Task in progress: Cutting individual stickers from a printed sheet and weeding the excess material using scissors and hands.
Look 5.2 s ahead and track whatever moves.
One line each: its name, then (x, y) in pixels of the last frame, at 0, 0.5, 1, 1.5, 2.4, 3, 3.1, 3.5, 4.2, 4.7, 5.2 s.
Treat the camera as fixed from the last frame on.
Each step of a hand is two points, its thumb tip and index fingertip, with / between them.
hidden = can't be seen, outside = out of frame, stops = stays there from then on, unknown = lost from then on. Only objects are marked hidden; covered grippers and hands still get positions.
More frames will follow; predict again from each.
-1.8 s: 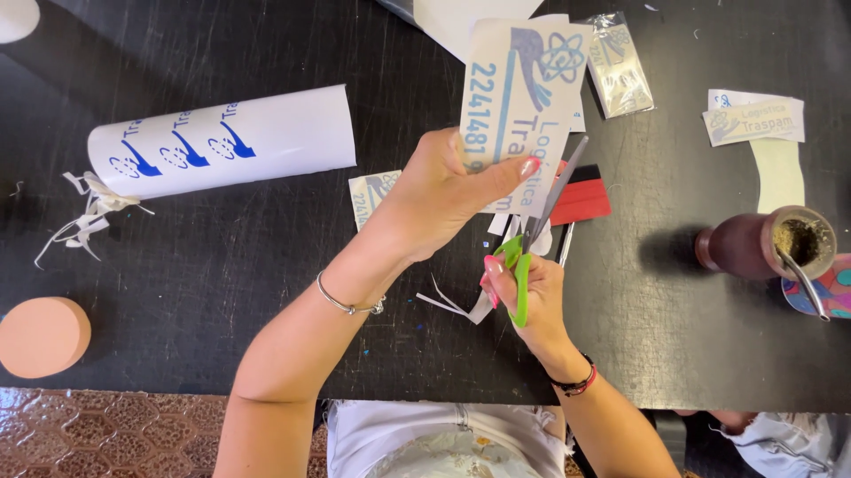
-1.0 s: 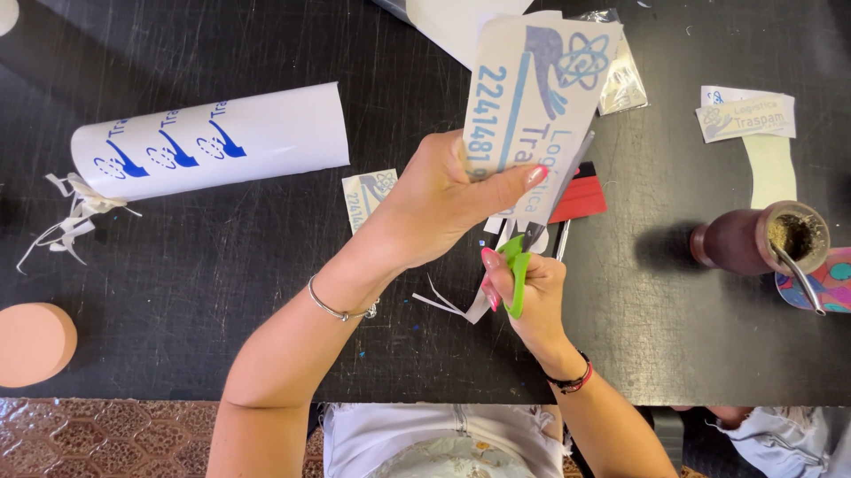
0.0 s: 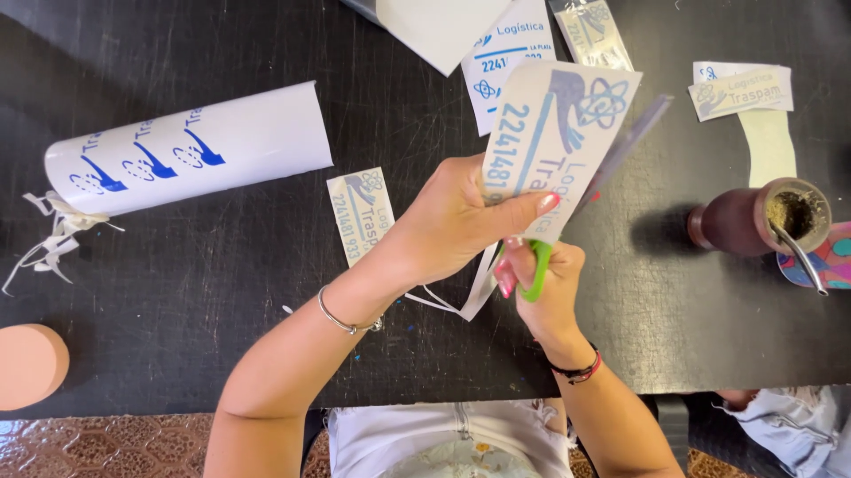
green-handled scissors: (548, 242) (531, 218) (518, 252) (496, 266) stops
stack of Logística Traspam stickers: (556, 146) (434, 100) (416, 186) (435, 224) (474, 200) (407, 215) (409, 214) (356, 268) (361, 280) (388, 263) (357, 250)
single Logística Traspam sticker: (360, 211) (360, 211) (360, 211) (360, 211) (369, 199) (354, 185) (347, 199) hidden hidden hidden hidden
left hand: (553, 205)/(524, 226) (427, 132)/(488, 93) (487, 256)/(497, 184) (475, 285)/(478, 250) (334, 159)/(320, 171) (331, 224)/(330, 229) (326, 230)/(321, 236) (291, 281)/(271, 255) (312, 288)/(314, 277) (353, 279)/(354, 286) (329, 259)/(287, 247)
right hand: (508, 238)/(509, 269) (496, 221)/(520, 265) (530, 281)/(550, 310) (467, 244)/(479, 220) (493, 231)/(489, 202) (439, 238)/(451, 221) (440, 238)/(455, 219) (377, 272)/(389, 249) (378, 275)/(391, 253) (425, 219)/(428, 238) (380, 220)/(396, 227)

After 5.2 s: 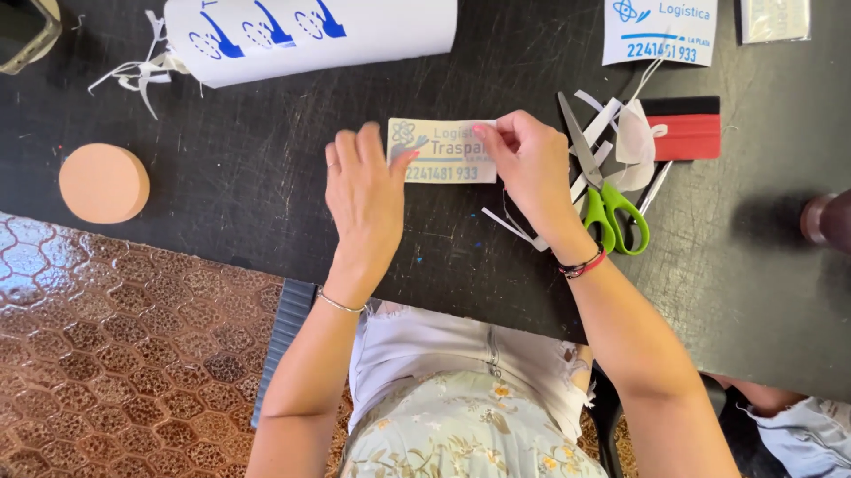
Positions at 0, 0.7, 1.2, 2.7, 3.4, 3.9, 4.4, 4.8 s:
green-handled scissors: (598, 189) (598, 189) (598, 189) (598, 189) (604, 198) (708, 216) outside (777, 250)
stack of Logística Traspam stickers: (443, 151) (458, 149) (497, 146) (530, 125) (496, 68) (475, 53) stops
tangle of white paper offcuts: (632, 146) (632, 146) (632, 146) (632, 146) (632, 146) (627, 184) (723, 126) (690, 157)
left hand: (412, 155)/(375, 129) (408, 165)/(414, 130) (513, 150)/(518, 155) (549, 143)/(557, 118) (518, 91)/(514, 68) (485, 84)/(485, 45) (490, 83)/(492, 42) (490, 92)/(496, 37)
right hand: (476, 124)/(487, 137) (485, 146)/(497, 144) (526, 121)/(533, 110) (571, 104)/(580, 101) (605, 237)/(638, 224) (758, 258)/(751, 264) outside (728, 300)/(840, 276)

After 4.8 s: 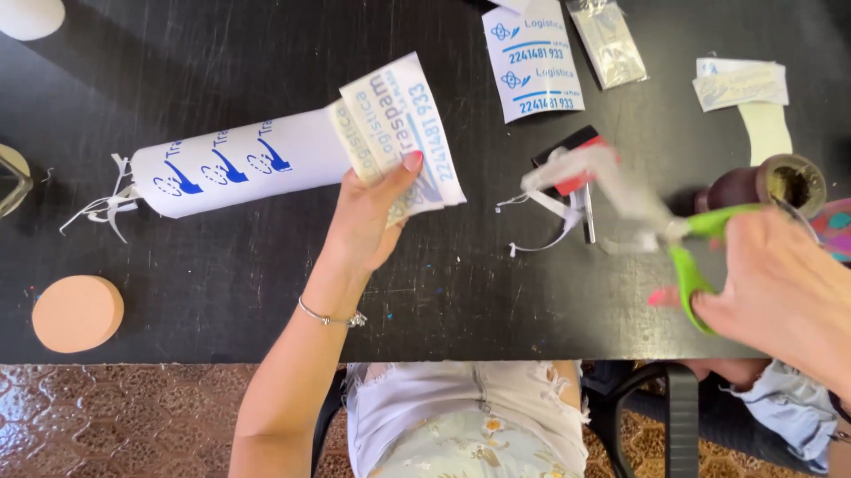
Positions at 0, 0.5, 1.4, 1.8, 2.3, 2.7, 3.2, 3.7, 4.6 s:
green-handled scissors: (681, 236) (553, 254) (549, 226) (590, 218) (502, 280) (533, 254) (537, 254) (533, 259) (545, 266)
stack of Logística Traspam stickers: (402, 139) (182, 172) (174, 199) (506, 166) (496, 109) (488, 127) (496, 134) (495, 137) (532, 174)
left hand: (416, 163)/(412, 122) (230, 189)/(184, 151) (165, 171)/(110, 184) (533, 187)/(517, 165) (524, 129)/(496, 113) (521, 153)/(494, 133) (524, 162)/(500, 141) (530, 167)/(504, 144) (547, 201)/(531, 182)
right hand: (662, 287)/(737, 246) (548, 288)/(562, 277) (518, 254)/(515, 264) (537, 230)/(542, 227) (483, 302)/(481, 313) (503, 275)/(502, 308) (504, 277)/(507, 309) (496, 277)/(508, 308) (509, 269)/(510, 295)

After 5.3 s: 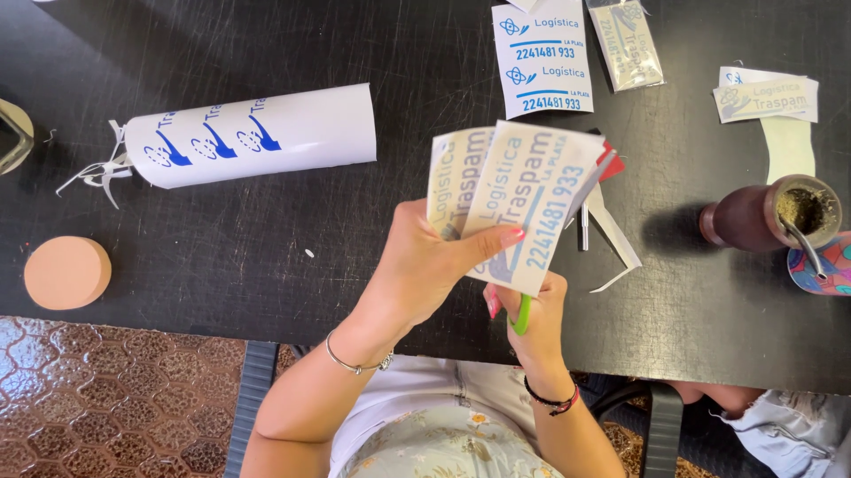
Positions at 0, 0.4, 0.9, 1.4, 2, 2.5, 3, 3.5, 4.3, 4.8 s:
green-handled scissors: (524, 305) (524, 310) (526, 289) (524, 265) stops
stack of Logística Traspam stickers: (521, 203) (525, 218) (507, 202) (481, 188) (481, 223) (481, 240) (458, 234) (464, 200) (502, 196) (531, 174)
left hand: (528, 239)/(519, 214) (534, 253)/(526, 228) (522, 230)/(512, 215) (488, 207)/(501, 191) (502, 234)/(514, 227) (469, 242)/(477, 240) (447, 204)/(450, 200) (447, 178)/(448, 177) (453, 186)/(466, 179) (503, 169)/(499, 166)
right hand: (490, 269)/(497, 308) (495, 271)/(501, 308) (505, 268)/(510, 289) (554, 260)/(543, 254) (490, 191)/(500, 191) (503, 209)/(500, 218) (513, 216)/(508, 212) (498, 226)/(500, 220) (532, 187)/(536, 187) (560, 176)/(559, 174)

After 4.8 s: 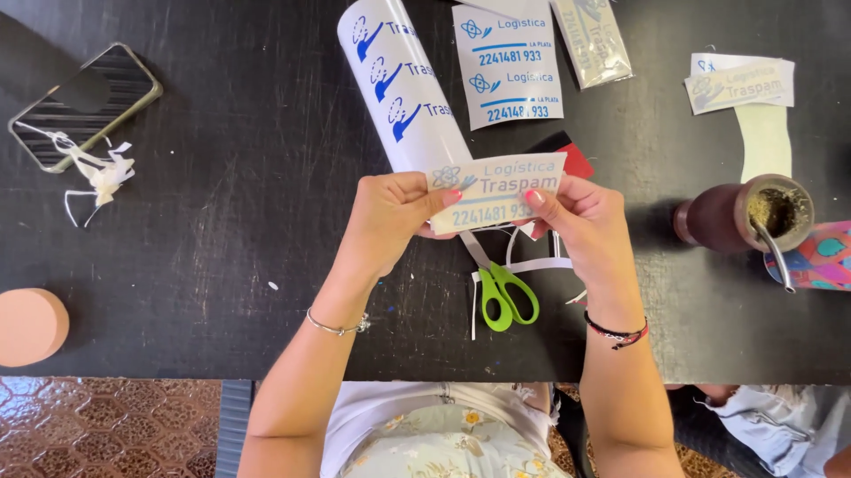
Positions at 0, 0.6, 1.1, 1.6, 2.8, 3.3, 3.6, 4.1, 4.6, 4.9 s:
green-handled scissors: (493, 276) (493, 276) (493, 276) (493, 276) (493, 276) (493, 276) (490, 279) (522, 282) (539, 307) (473, 277)
stack of Logística Traspam stickers: (493, 193) (507, 174) (485, 175) (497, 170) (475, 197) (410, 161) (412, 156) (326, 98) (317, 97) (351, 104)
left hand: (462, 194)/(460, 187) (475, 207)/(475, 175) (456, 193)/(471, 165) (457, 185)/(469, 174) (461, 186)/(470, 184) (409, 154)/(429, 122) (411, 137)/(431, 108) (312, 70)/(323, 38) (299, 55)/(302, 35) (338, 77)/(353, 37)
right hand: (523, 194)/(524, 189) (543, 171)/(547, 179) (665, 150)/(654, 160) (578, 171)/(577, 165) (542, 183)/(534, 191) (503, 294)/(511, 284) (483, 313)/(510, 293) (534, 317)/(531, 311) (527, 358)/(514, 343) (443, 309)/(454, 324)

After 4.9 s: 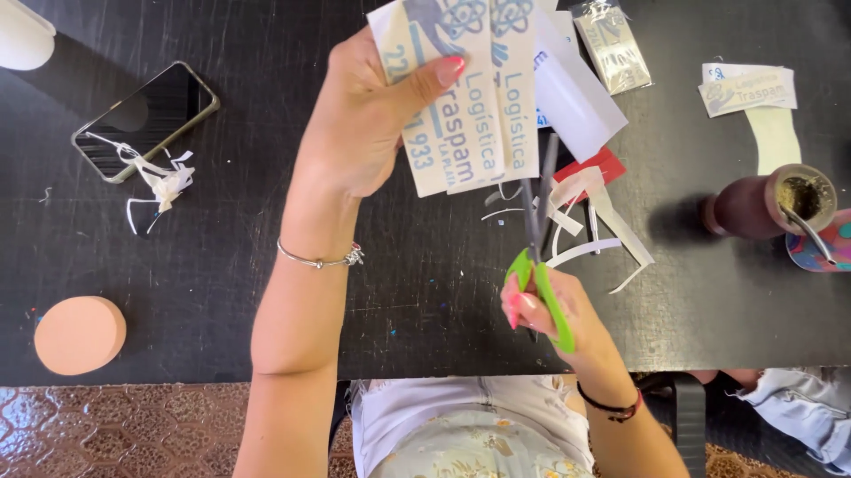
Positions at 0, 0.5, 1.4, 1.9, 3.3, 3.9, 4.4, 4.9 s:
green-handled scissors: (536, 263) (531, 255) (521, 261) (514, 262) (548, 271) (549, 280) (488, 275) (478, 265)
stack of Logística Traspam stickers: (459, 93) (473, 105) (476, 111) (474, 114) (526, 174) (533, 186) (460, 105) (511, 125)
left hand: (455, 68)/(464, 35) (474, 84)/(485, 49) (474, 91)/(481, 60) (477, 98)/(482, 68) (523, 153)/(537, 134) (532, 163)/(540, 160) (463, 92)/(471, 62) (517, 108)/(519, 83)
right hand: (512, 293)/(519, 310) (505, 281)/(509, 297) (487, 283)/(497, 300) (482, 277)/(500, 310) (512, 260)/(511, 274) (530, 280)/(530, 293) (484, 297)/(509, 310) (518, 184)/(549, 124)

